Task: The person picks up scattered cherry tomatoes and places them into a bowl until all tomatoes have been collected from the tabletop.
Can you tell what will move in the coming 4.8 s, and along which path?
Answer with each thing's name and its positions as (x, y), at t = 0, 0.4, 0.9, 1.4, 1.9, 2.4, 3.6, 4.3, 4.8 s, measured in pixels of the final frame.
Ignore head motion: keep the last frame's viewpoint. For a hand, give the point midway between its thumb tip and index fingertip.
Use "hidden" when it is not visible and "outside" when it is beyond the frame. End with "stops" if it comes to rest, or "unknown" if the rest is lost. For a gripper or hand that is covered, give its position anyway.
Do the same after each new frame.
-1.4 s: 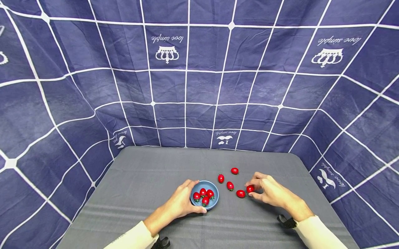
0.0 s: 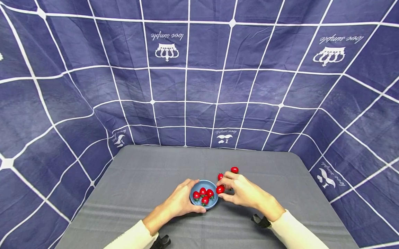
red cherry tomato: (220, 190) (213, 192) (212, 193) (210, 202) stops
right hand: (217, 195) (209, 198) (209, 199) (208, 197) (218, 193) (228, 191) (236, 198) stops

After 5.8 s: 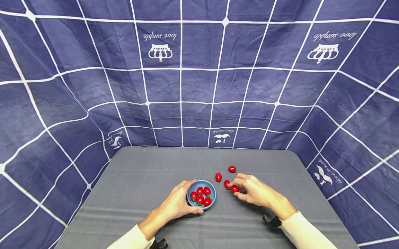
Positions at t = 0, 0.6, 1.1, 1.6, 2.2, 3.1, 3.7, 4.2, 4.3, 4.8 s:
red cherry tomato: (234, 189) (222, 188) (211, 190) (201, 193) (196, 195) (194, 201) stops
right hand: (231, 193) (218, 194) (207, 195) (197, 198) (192, 199) (197, 198) (203, 196) (210, 193) (211, 192) (220, 191)

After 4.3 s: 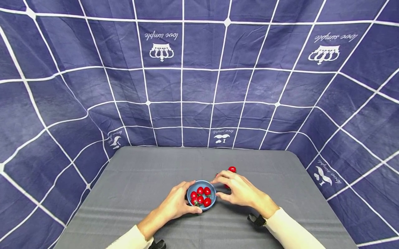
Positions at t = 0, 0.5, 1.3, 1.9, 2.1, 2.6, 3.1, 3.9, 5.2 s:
red cherry tomato: (227, 186) (227, 186) (227, 186) (229, 188) (229, 188) (228, 189) (226, 187) (216, 186) (204, 195)
right hand: (212, 193) (221, 191) (223, 194) (224, 194) (224, 194) (223, 194) (222, 192) (211, 192) (201, 195)

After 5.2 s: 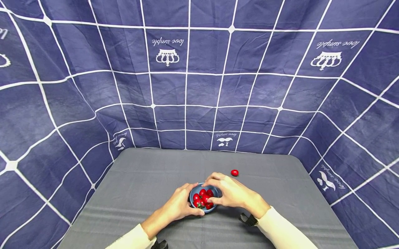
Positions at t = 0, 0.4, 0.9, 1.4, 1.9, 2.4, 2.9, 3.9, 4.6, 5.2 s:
right hand: (204, 197) (205, 196) (209, 193) (213, 189) (221, 182) (227, 178) (229, 177) (234, 179) stops

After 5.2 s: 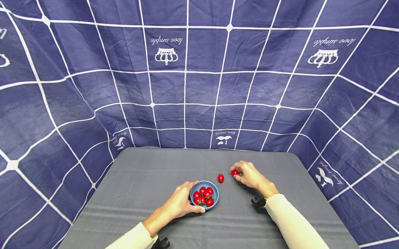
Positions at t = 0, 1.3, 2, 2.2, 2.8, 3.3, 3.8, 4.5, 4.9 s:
red cherry tomato: (234, 172) (222, 170) (210, 176) (208, 179) (206, 185) stops
right hand: (232, 175) (218, 173) (206, 181) (204, 184) (203, 184) (208, 182) (212, 179) (216, 178) (216, 179)

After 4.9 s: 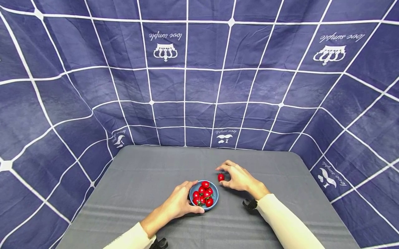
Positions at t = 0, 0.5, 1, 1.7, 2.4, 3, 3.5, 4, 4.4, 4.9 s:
red cherry tomato: (221, 177) (221, 177) (221, 179) (222, 178) (222, 176) (219, 176) (213, 175) (208, 178) (205, 179) (202, 181)
right hand: (216, 179) (216, 180) (217, 182) (218, 182) (217, 180) (214, 179) (209, 179) (203, 182) (199, 184) (196, 185)

